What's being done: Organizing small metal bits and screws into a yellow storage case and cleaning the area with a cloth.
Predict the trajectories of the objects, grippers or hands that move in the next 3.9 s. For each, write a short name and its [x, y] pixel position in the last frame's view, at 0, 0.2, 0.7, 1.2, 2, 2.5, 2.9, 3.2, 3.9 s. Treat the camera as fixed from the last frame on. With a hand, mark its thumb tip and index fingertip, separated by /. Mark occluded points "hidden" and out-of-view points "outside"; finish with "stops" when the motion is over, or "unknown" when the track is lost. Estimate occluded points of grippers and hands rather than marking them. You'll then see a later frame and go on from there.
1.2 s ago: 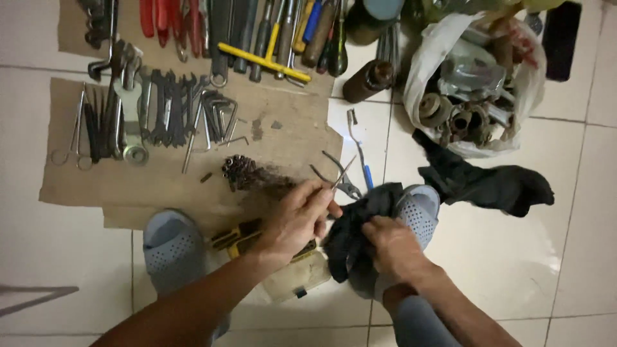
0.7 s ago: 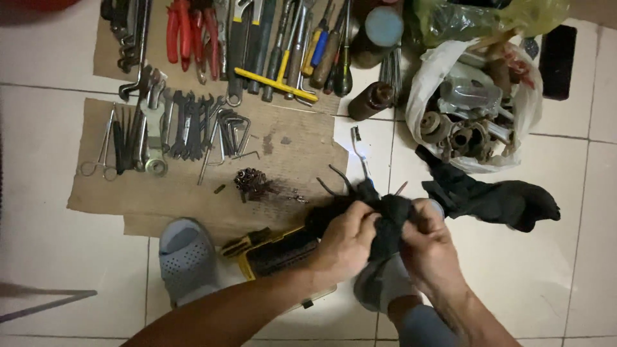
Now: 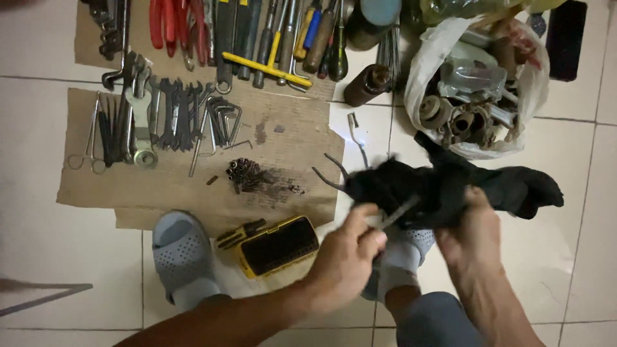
black cleaning cloth: [424, 193] [389, 199] [385, 208] [370, 222] [377, 226] [367, 202] [365, 217] [373, 212] [377, 214]
thin pointed metal tool: [395, 215] [381, 204] [347, 181] [330, 171] [344, 176] [338, 168] [365, 176] [379, 170] [396, 172]
left hand: [380, 229]/[377, 211] [368, 225]/[368, 196] [353, 200]/[350, 205] [351, 181]/[348, 187] [355, 190]/[368, 190] [344, 182]/[348, 177] [351, 191]/[363, 187] [357, 204]/[350, 196] [382, 229]/[370, 215]
right hand: [450, 190]/[456, 187] [400, 193]/[396, 184] [407, 191]/[410, 182] [358, 234]/[369, 198] [379, 206]/[372, 209] [372, 191]/[376, 178] [364, 227]/[383, 174] [376, 211]/[393, 170] [391, 208]/[395, 181]

